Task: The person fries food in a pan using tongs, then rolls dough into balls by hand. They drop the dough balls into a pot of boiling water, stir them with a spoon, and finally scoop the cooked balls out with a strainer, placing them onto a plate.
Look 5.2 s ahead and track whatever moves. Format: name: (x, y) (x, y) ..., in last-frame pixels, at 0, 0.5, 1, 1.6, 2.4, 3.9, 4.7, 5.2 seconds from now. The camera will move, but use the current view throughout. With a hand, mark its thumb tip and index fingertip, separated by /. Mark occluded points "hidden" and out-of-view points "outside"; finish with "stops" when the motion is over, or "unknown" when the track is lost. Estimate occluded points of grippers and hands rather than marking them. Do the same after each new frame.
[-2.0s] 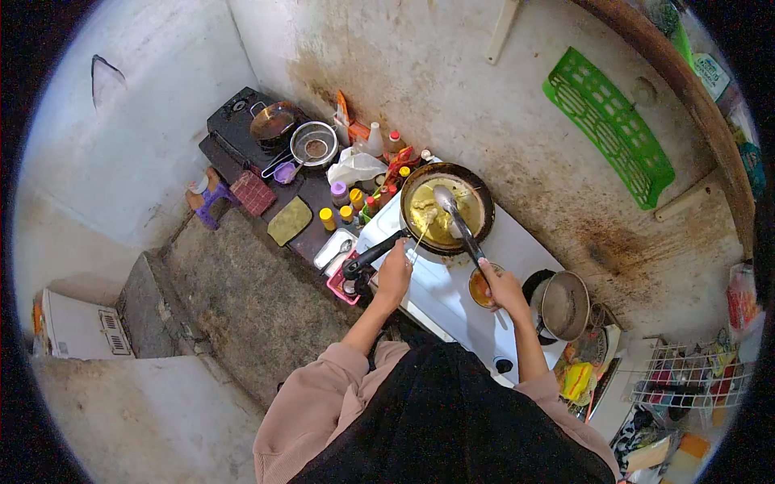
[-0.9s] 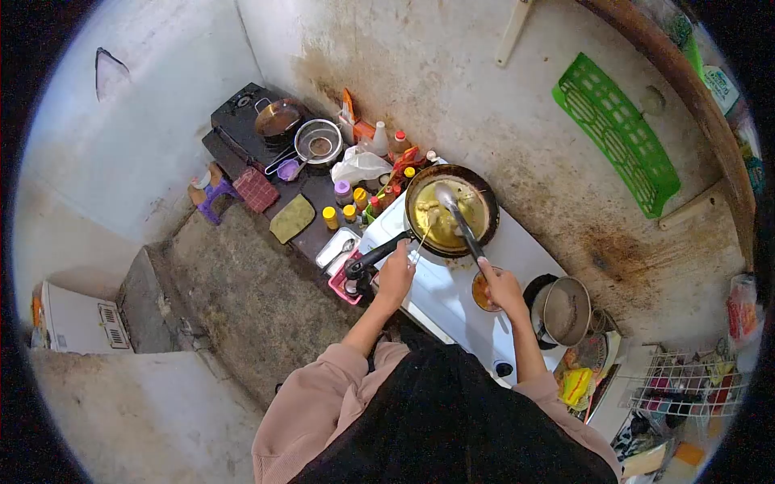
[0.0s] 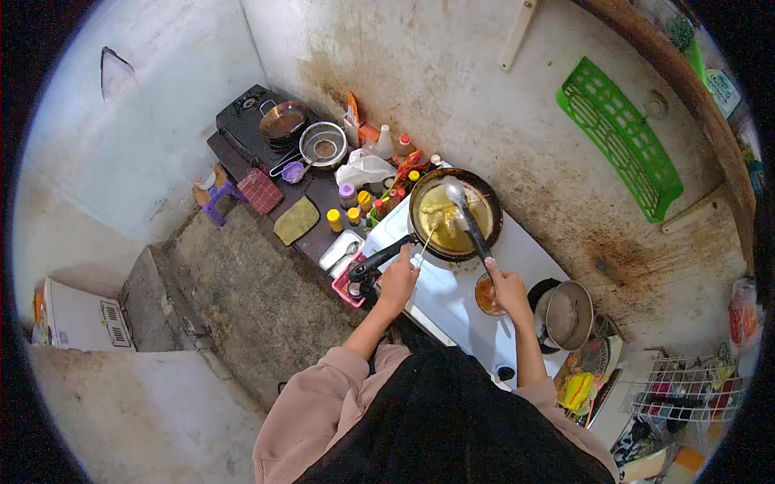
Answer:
metal tongs with black handles: (473, 226) (476, 235) (461, 236) (475, 236) (469, 240) (474, 240) (479, 240) (491, 232)
right hand: (489, 263)/(494, 291) (491, 265)/(500, 292) (482, 267)/(489, 295) (489, 266)/(495, 291) (485, 265)/(490, 295) (487, 268)/(488, 299) (493, 266)/(493, 299) (502, 262)/(523, 275)

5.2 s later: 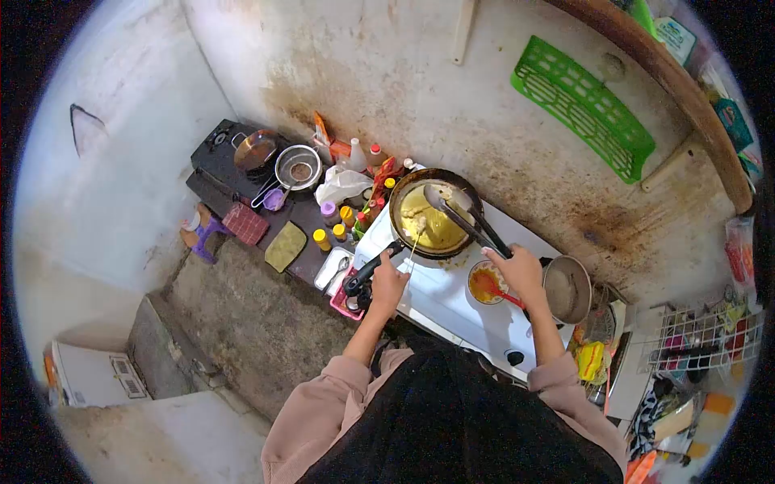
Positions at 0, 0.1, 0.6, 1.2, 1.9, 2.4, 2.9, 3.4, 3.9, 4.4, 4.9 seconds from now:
metal tongs with black handles: (471, 224) (479, 226) (479, 236) (526, 257) (626, 375) (606, 369) stops
bamboo skewer with egg-coated dough: (415, 243) (416, 243) (414, 244) (426, 247) (433, 254) (420, 247) (452, 262) (475, 289) (470, 285) stops
left hand: (408, 274)/(390, 253) (407, 275)/(389, 254) (410, 277)/(402, 266) (423, 278)/(424, 281) (433, 269)/(420, 262) (415, 272)/(416, 270) (444, 287)/(442, 288) (458, 307)/(457, 310) (456, 300)/(450, 305) (455, 292)/(456, 300) (452, 291)/(454, 300)
right hand: (486, 252)/(511, 260) (489, 249)/(514, 254) (484, 260)/(508, 264) (533, 299)/(530, 313) (615, 394)/(617, 406) (606, 380)/(616, 385) (499, 336)/(499, 329) (516, 297)/(513, 292) (523, 305)/(514, 302) (519, 291)/(518, 289) (524, 291)/(517, 290)

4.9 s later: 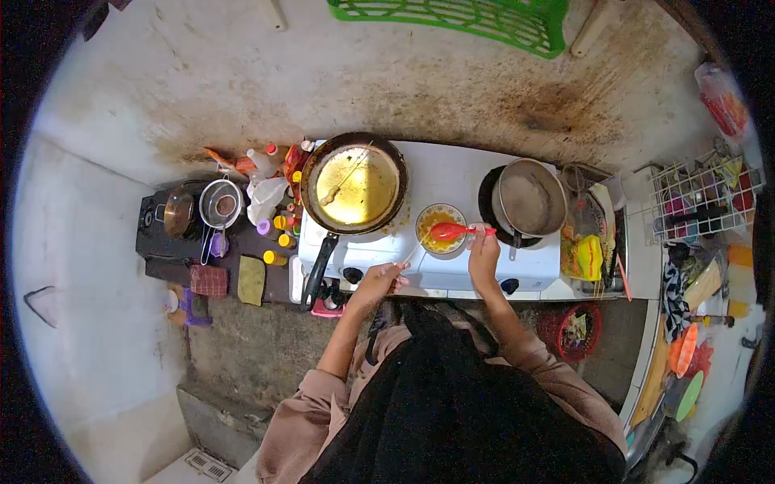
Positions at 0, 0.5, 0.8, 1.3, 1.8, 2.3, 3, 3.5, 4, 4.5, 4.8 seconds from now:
bamboo skewer with egg-coated dough: (415, 249) (416, 249) (416, 250) (416, 248) (424, 251) (452, 250) (460, 227) (409, 193) (352, 192) (351, 198) (360, 194)
left hand: (400, 266)/(409, 270) (401, 268)/(409, 271) (404, 269)/(410, 272) (400, 271)/(410, 273) (416, 273)/(422, 278) (435, 277)/(419, 281) (390, 295)/(385, 300) (362, 304)/(361, 309) (343, 330)/(346, 334) (342, 333)/(344, 335) (351, 325)/(349, 327)
right hand: (479, 227)/(473, 227) (473, 228)/(470, 228) (488, 224)/(477, 227) (470, 227)/(468, 226) (460, 258)/(470, 259) (448, 259)/(453, 267) (493, 240)/(492, 239) (444, 188)/(444, 187) (369, 173)/(369, 169) (367, 166)/(362, 163) (376, 182)/(369, 174)

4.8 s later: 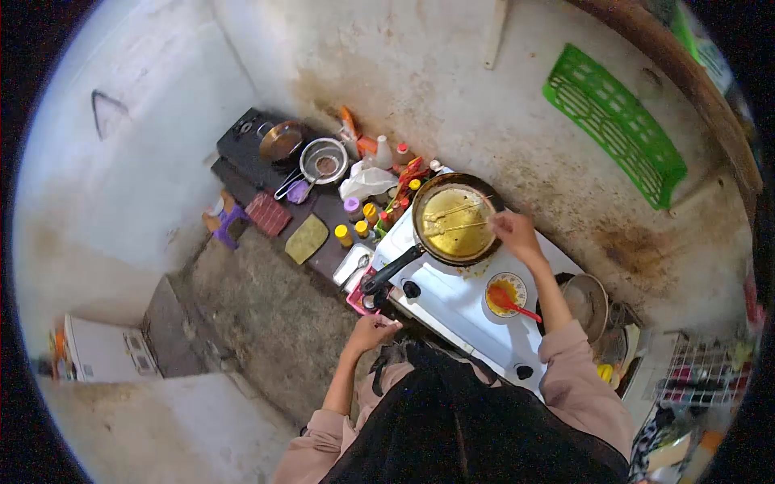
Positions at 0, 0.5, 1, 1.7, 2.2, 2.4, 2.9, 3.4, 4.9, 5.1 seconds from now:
left hand: (398, 327)/(392, 328) (468, 317)/(469, 318) (536, 447)/(542, 444) outside outside outside outside outside outside outside
right hand: (492, 229)/(489, 220) (570, 316)/(541, 286) (576, 469)/(584, 443) outside outside outside outside unknown

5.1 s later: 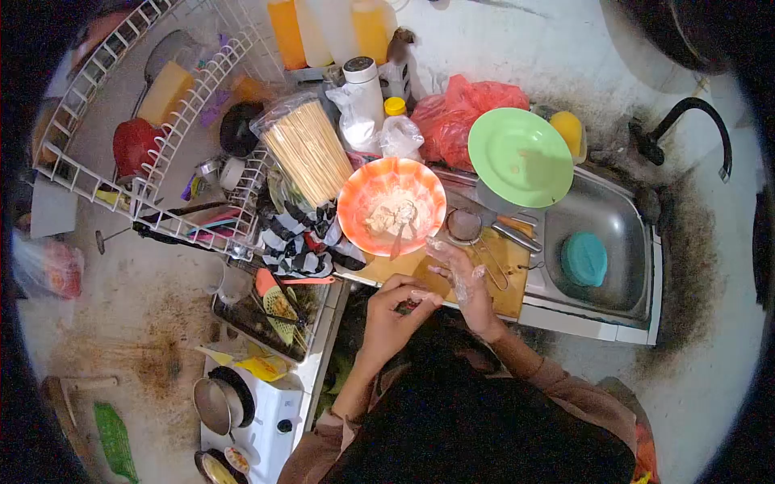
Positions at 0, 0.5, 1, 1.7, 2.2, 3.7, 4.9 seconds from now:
left hand: (435, 302)/(431, 290) (424, 298)/(426, 295) (379, 280)/(413, 279) (347, 281)/(357, 281) (369, 257)/(341, 227) (308, 199)/(332, 180) (447, 163)/(470, 152)
right hand: (485, 265)/(435, 242) (483, 263)/(432, 256) (455, 266)/(431, 258) (421, 233)/(422, 219) (379, 230)/(372, 223) (399, 142)/(397, 140) (453, 195)/(447, 187)

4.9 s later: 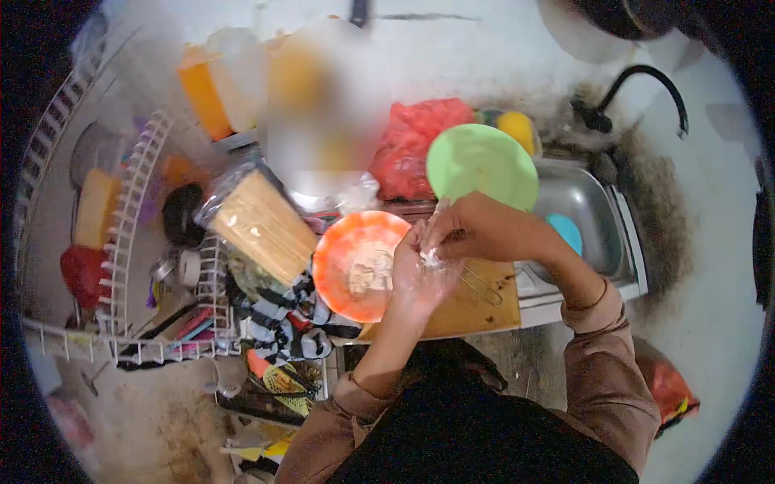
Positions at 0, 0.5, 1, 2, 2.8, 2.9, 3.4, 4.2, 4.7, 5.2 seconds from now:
small piece of floured dough: hidden hidden hidden hidden hidden hidden hidden (370, 267) (361, 267) (355, 268)
left hand: (425, 218)/(449, 204) (562, 214)/(579, 206) (602, 164)/(596, 159) (577, 193)/(570, 173) (567, 186)/(569, 205) (575, 188)/(572, 214) (349, 281)/(340, 287) (363, 273)/(360, 269) (321, 244)/(353, 224) (317, 241)/(338, 220)
right hand: (444, 255)/(435, 247) (596, 226)/(589, 219) (597, 170)/(581, 168) (582, 171)/(555, 166) (586, 148)/(590, 171) (586, 144)/(592, 169) (378, 260)/(378, 257) (376, 269)/(370, 264) (373, 266)/(359, 255) (363, 271)/(345, 227)

